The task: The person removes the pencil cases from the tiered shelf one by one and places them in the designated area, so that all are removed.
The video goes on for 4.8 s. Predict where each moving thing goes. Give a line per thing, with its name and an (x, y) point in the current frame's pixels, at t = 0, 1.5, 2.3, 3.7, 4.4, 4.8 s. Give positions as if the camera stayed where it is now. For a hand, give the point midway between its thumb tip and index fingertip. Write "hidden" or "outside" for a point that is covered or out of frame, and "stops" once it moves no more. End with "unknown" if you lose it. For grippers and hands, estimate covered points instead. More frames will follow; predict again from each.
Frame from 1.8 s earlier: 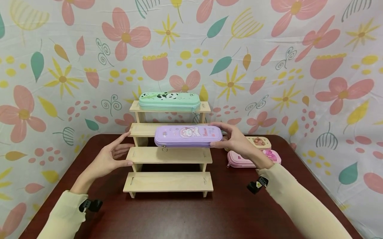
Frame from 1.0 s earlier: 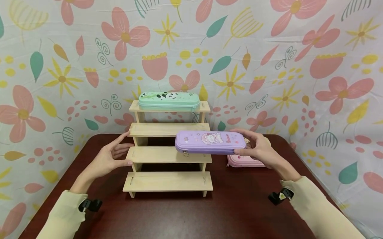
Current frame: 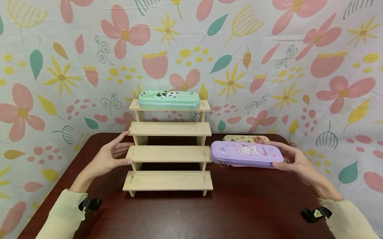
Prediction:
purple pencil case: (247, 153) (264, 173) stops
right hand: (275, 153) (290, 171) (286, 172) stops

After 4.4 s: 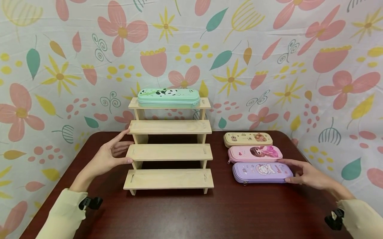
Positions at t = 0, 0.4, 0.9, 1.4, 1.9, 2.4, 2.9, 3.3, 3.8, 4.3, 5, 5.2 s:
purple pencil case: (263, 172) (263, 172) (262, 173) (260, 173) (251, 173) stops
right hand: (287, 169) (287, 169) (286, 169) (286, 169) (290, 168) (279, 157) (254, 140) (234, 122) (216, 106) (205, 98) (196, 95) (196, 95)

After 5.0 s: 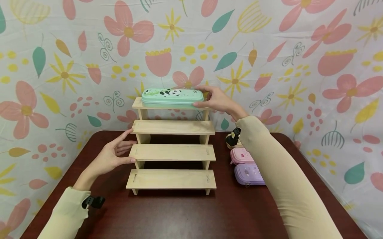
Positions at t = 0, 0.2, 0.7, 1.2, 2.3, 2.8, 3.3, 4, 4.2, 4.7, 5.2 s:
mint green panda pencil case: (173, 98) (173, 97) (174, 98) (175, 98) (186, 107) (198, 118) (217, 131) (239, 153) (245, 160) (263, 175) (273, 190)
right hand: (200, 96) (200, 96) (202, 97) (201, 97) (213, 106) (226, 117) (247, 131) (269, 154) (275, 160) (293, 175) (304, 189)

